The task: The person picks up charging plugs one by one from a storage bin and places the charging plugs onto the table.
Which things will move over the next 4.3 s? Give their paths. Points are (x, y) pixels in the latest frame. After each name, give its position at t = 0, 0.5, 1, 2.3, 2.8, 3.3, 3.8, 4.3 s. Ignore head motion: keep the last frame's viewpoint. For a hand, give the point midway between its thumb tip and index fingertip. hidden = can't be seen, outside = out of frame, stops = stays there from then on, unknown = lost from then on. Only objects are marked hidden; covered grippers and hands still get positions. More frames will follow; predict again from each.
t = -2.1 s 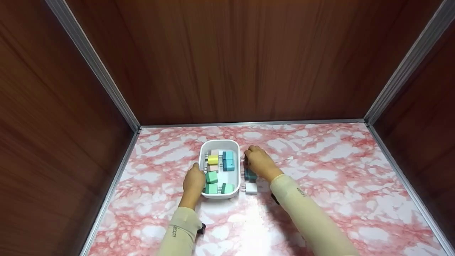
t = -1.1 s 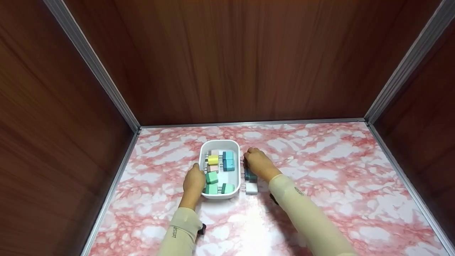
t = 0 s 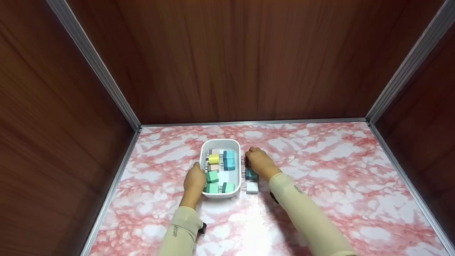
right hand: (252, 158) (251, 157) (249, 152) (230, 167) (230, 180) (232, 184) stops

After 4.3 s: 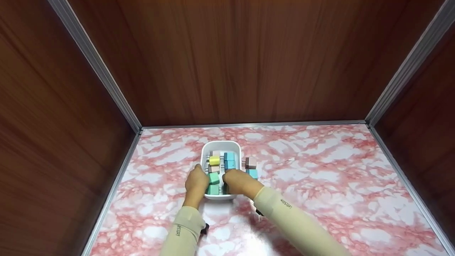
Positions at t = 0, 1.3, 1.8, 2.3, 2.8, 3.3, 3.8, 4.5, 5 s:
mint green charging plug: (225, 188) (226, 179) (228, 168) (233, 159) (240, 151) (246, 148) (248, 148) (248, 150) (248, 152)
right hand: (234, 185) (232, 180) (233, 168) (237, 157) (245, 150) (249, 147) (252, 146) stops

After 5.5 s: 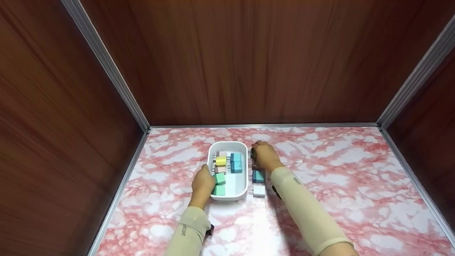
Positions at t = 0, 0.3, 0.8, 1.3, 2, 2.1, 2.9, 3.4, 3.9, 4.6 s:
right hand: (257, 149) (255, 144) (243, 147) (237, 163) stops

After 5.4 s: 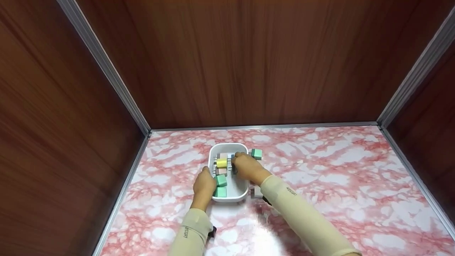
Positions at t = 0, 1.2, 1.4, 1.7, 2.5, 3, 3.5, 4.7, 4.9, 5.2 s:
blue charging plug: (235, 167) (239, 165) (243, 165) (246, 165) (256, 170) (263, 175) (269, 179) (274, 189) stops
right hand: (240, 166) (243, 163) (246, 163) (250, 163) (259, 168) (267, 174) (273, 177) (279, 185) stops

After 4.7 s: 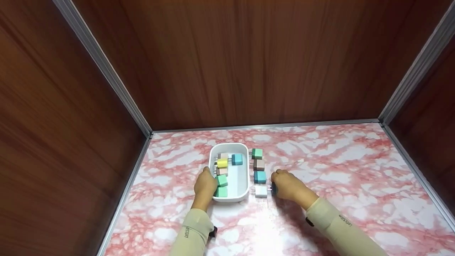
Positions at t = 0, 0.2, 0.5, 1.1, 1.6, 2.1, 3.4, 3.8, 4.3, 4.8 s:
right hand: (280, 185) (281, 186) (282, 187) (282, 187) (280, 187) (273, 177) (236, 181) (232, 183) (232, 187) (229, 189)

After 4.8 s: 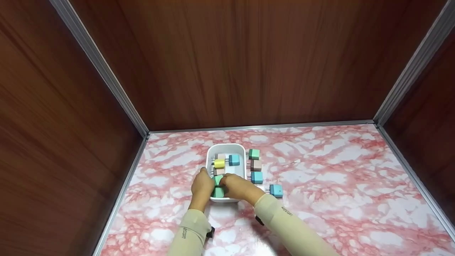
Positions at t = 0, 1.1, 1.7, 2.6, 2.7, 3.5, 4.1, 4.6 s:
mint green charging plug: (219, 193) (218, 193) (223, 191) (228, 186) (229, 186) (234, 181) (241, 177) (248, 174)
right hand: (226, 190) (226, 191) (231, 190) (234, 186) (234, 185) (239, 180) (246, 176) (252, 173)

